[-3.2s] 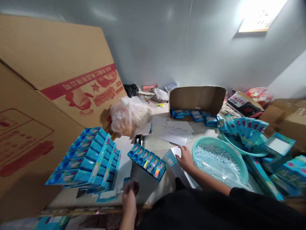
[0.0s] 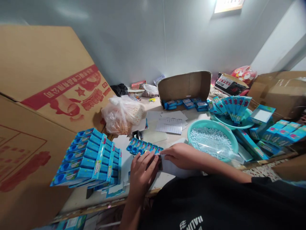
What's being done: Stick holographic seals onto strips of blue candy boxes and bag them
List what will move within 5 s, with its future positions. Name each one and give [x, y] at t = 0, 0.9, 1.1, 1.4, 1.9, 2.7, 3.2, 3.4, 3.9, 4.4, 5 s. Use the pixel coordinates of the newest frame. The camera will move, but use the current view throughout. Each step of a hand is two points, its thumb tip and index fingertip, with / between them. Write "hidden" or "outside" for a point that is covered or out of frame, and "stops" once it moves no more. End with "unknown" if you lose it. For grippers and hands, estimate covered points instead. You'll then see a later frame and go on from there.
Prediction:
white backing sheet of holographic seals: [173, 168] [173, 167] [172, 168] [172, 168] [166, 153] [177, 149] stops
holographic seal sticker: hidden hidden hidden hidden [154, 158] [127, 161] [127, 160] [130, 153] [133, 150] [135, 151] [138, 153]
left hand: [155, 163]/[158, 157] [155, 161]/[158, 155] [155, 162]/[157, 156] [154, 163]/[157, 157] [150, 168]/[151, 168] [125, 163]/[130, 155] [125, 159]/[126, 155] [132, 155]/[134, 153] [136, 151]/[138, 152] [134, 154]/[138, 157] [137, 156]/[141, 160]
right hand: [165, 157]/[161, 158] [163, 156]/[159, 158] [163, 156]/[161, 157] [162, 156]/[157, 158] [167, 141]/[163, 141] [137, 164]/[132, 160] [135, 155]/[132, 157] [130, 149]/[131, 148] [135, 141]/[138, 140] [138, 146]/[138, 144] [142, 148]/[140, 149]

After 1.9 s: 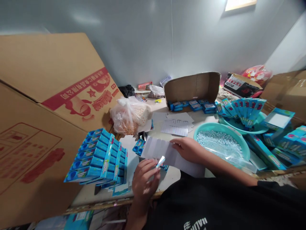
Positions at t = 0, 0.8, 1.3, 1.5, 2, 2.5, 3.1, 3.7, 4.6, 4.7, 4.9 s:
white backing sheet of holographic seals: [171, 155] [182, 151] stops
holographic seal sticker: [160, 162] [134, 163] [134, 162] [137, 154] [139, 152] [141, 153] [143, 154] [142, 153] [144, 152] [144, 153] [145, 150]
left hand: [156, 171]/[157, 171] [132, 165]/[136, 156] [131, 160]/[133, 156] [139, 157]/[140, 154] [142, 153]/[144, 154] [140, 155]/[144, 158] [143, 158]/[147, 162] [142, 158]/[144, 161] [145, 157]/[148, 162] [145, 158]/[149, 162] [146, 161]/[149, 168]
right hand: [173, 145]/[169, 144] [143, 166]/[138, 162] [141, 156]/[138, 158] [136, 151]/[137, 150] [141, 143]/[144, 142] [144, 147]/[144, 145] [148, 149]/[146, 151] [147, 149]/[146, 150] [149, 147]/[149, 143] [147, 148]/[149, 143] [154, 143]/[152, 142]

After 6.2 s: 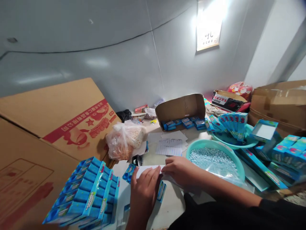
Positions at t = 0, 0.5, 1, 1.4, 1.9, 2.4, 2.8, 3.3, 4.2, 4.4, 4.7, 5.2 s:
white backing sheet of holographic seals: [162, 174] [172, 179] [169, 180] [170, 180] [169, 185] [179, 170] [174, 183] [171, 172] [171, 172] [171, 172] [171, 172] [174, 173]
holographic seal sticker: hidden hidden hidden hidden hidden [136, 196] [122, 187] [121, 189] [128, 178] [129, 179] [132, 178] [133, 176]
left hand: [159, 178]/[163, 167] [158, 181]/[163, 173] [154, 180]/[158, 176] [156, 180]/[156, 174] [152, 185]/[155, 178] [132, 200]/[128, 199] [117, 194]/[118, 182] [110, 187]/[121, 181] [126, 181]/[124, 181] [127, 181]/[125, 181] [131, 183]/[129, 184] [125, 201]/[118, 196]
right hand: [166, 173]/[164, 177] [171, 171]/[165, 174] [167, 170]/[163, 175] [167, 170]/[163, 173] [165, 175]/[159, 179] [172, 159]/[171, 159] [149, 173]/[147, 167] [123, 187]/[120, 191] [130, 172]/[130, 172] [131, 172]/[131, 173] [135, 170]/[134, 161] [171, 174]/[175, 164]

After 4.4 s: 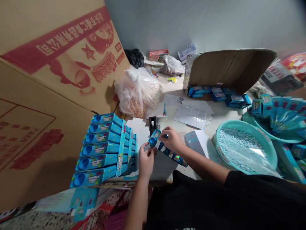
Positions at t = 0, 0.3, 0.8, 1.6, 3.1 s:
white backing sheet of holographic seals: [197, 144] [197, 144] [199, 146] [197, 150] [200, 187]
left hand: [156, 146]/[148, 143] [156, 147]/[149, 144] [153, 163]/[142, 155] [172, 157]/[169, 151] [167, 168]/[183, 169]
right hand: [159, 138]/[159, 139] [162, 136]/[160, 127] [194, 145]/[200, 137] [196, 147]/[197, 143] [192, 170]/[182, 167]

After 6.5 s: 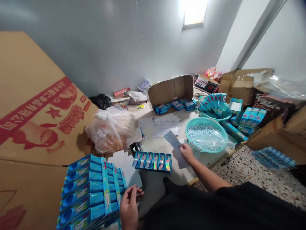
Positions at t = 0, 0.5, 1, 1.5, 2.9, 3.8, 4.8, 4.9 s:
white backing sheet of holographic seals: [176, 147] [188, 148] [161, 152] [154, 166] [156, 158] [160, 156] stops
holographic seal sticker: hidden hidden hidden hidden outside [110, 229] outside outside
left hand: [136, 187]/[135, 187] [171, 174]/[164, 159] [162, 171]/[158, 161] [133, 173]/[138, 158] outside outside/[94, 213] outside/[58, 229] outside

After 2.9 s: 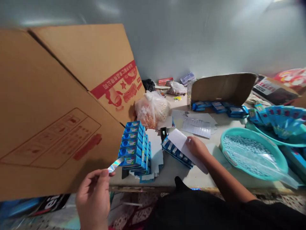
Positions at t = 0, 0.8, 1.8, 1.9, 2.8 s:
holographic seal sticker: [116, 165] [151, 172] [120, 158] [119, 157] [111, 161]
left hand: [105, 171]/[103, 174] [134, 167]/[140, 158] [115, 163]/[119, 155] [114, 162]/[119, 158] [109, 162]/[111, 166]
right hand: [188, 142]/[186, 139] [156, 169]/[153, 174] [113, 157]/[121, 151] [113, 156]/[119, 152] [108, 165]/[113, 156]

